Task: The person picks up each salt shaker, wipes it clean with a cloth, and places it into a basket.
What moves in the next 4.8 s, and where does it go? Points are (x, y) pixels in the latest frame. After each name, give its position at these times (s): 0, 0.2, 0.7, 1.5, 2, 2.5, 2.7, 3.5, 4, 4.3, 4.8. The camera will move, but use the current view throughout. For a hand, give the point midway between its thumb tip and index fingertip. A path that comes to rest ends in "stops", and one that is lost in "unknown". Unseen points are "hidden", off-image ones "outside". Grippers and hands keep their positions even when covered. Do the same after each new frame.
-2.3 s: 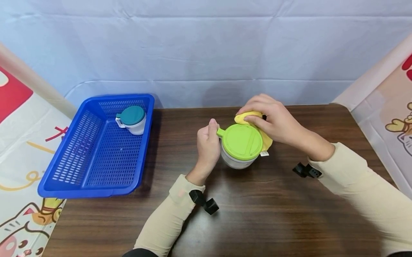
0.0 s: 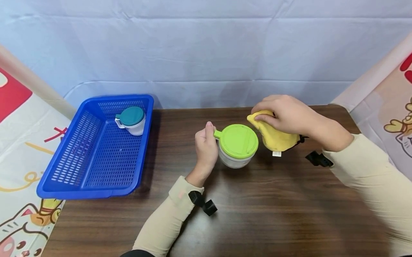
yellow cloth with black trim: (276, 133) (279, 132) (280, 130) (259, 135) (258, 136) (259, 135) (259, 134) (261, 131) (263, 127) (266, 123) (274, 114)
right hand: (259, 118) (262, 117) (255, 124) (233, 146) (229, 144) (230, 141) (231, 139) (234, 130) (236, 124) (239, 120) (251, 114)

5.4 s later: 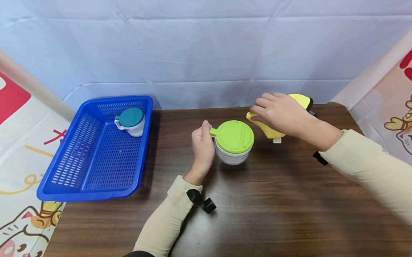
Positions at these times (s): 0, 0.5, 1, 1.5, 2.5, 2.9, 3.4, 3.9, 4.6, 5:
yellow cloth with black trim: (279, 117) (287, 123) (291, 137) (286, 145) (272, 136) (262, 134) (261, 135) (261, 135) (260, 132) (262, 130)
right hand: (258, 116) (261, 125) (265, 146) (260, 161) (244, 150) (235, 145) (233, 144) (232, 143) (233, 134) (235, 129)

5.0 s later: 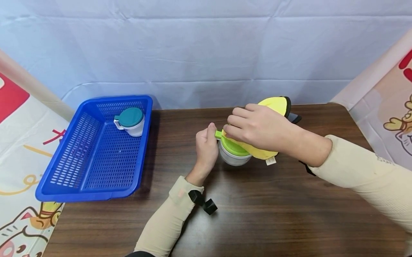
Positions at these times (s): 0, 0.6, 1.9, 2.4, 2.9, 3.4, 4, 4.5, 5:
yellow cloth with black trim: (262, 131) (264, 127) (268, 129) (278, 135) (286, 141) (285, 153) (274, 158) (270, 150) (266, 142)
right hand: (235, 129) (238, 122) (253, 116) (263, 125) (265, 138) (261, 157) (248, 165) (243, 158) (240, 150)

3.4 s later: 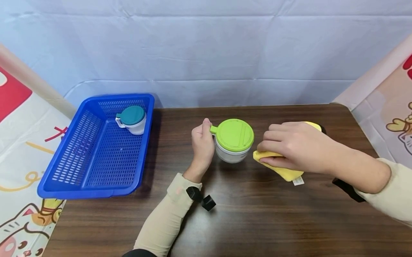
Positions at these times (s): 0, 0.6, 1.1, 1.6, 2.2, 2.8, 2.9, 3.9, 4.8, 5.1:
salt shaker with lime green lid: (234, 140) (237, 141) (238, 144) (241, 146) (242, 149) (242, 149) (243, 149) (243, 147) (240, 146) (237, 145)
yellow cloth with black trim: (288, 153) (277, 158) (274, 149) (269, 142) (267, 140) (268, 137) (268, 136) (273, 127) (277, 124) (274, 133)
left hand: (214, 129) (217, 130) (221, 132) (224, 133) (225, 134) (224, 135) (224, 135) (224, 136) (221, 134) (218, 133)
right hand: (264, 156) (251, 164) (246, 157) (243, 149) (240, 146) (240, 135) (241, 134) (249, 121) (255, 120) (261, 120)

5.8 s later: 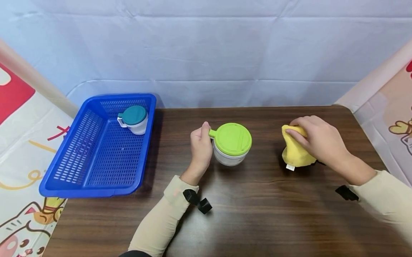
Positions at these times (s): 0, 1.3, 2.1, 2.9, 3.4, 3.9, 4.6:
salt shaker with lime green lid: (232, 143) (228, 140) (234, 123) (225, 114) (209, 114) (186, 113) (152, 114)
yellow cloth with black trim: (297, 147) (309, 165) stops
left hand: (213, 132) (208, 130) (212, 112) (205, 101) (191, 97) (168, 97) (134, 99)
right hand: (293, 131) (294, 154) stops

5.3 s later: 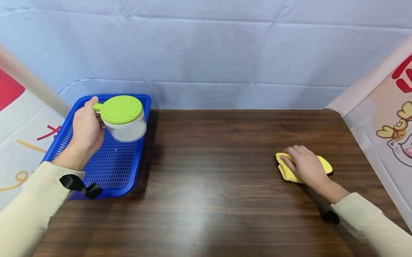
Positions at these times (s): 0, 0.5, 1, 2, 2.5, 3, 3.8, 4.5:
salt shaker with lime green lid: (124, 118) (114, 122) (111, 128) hidden hidden (112, 142) (123, 141) (123, 141)
left hand: (105, 103) (100, 105) (98, 113) unknown

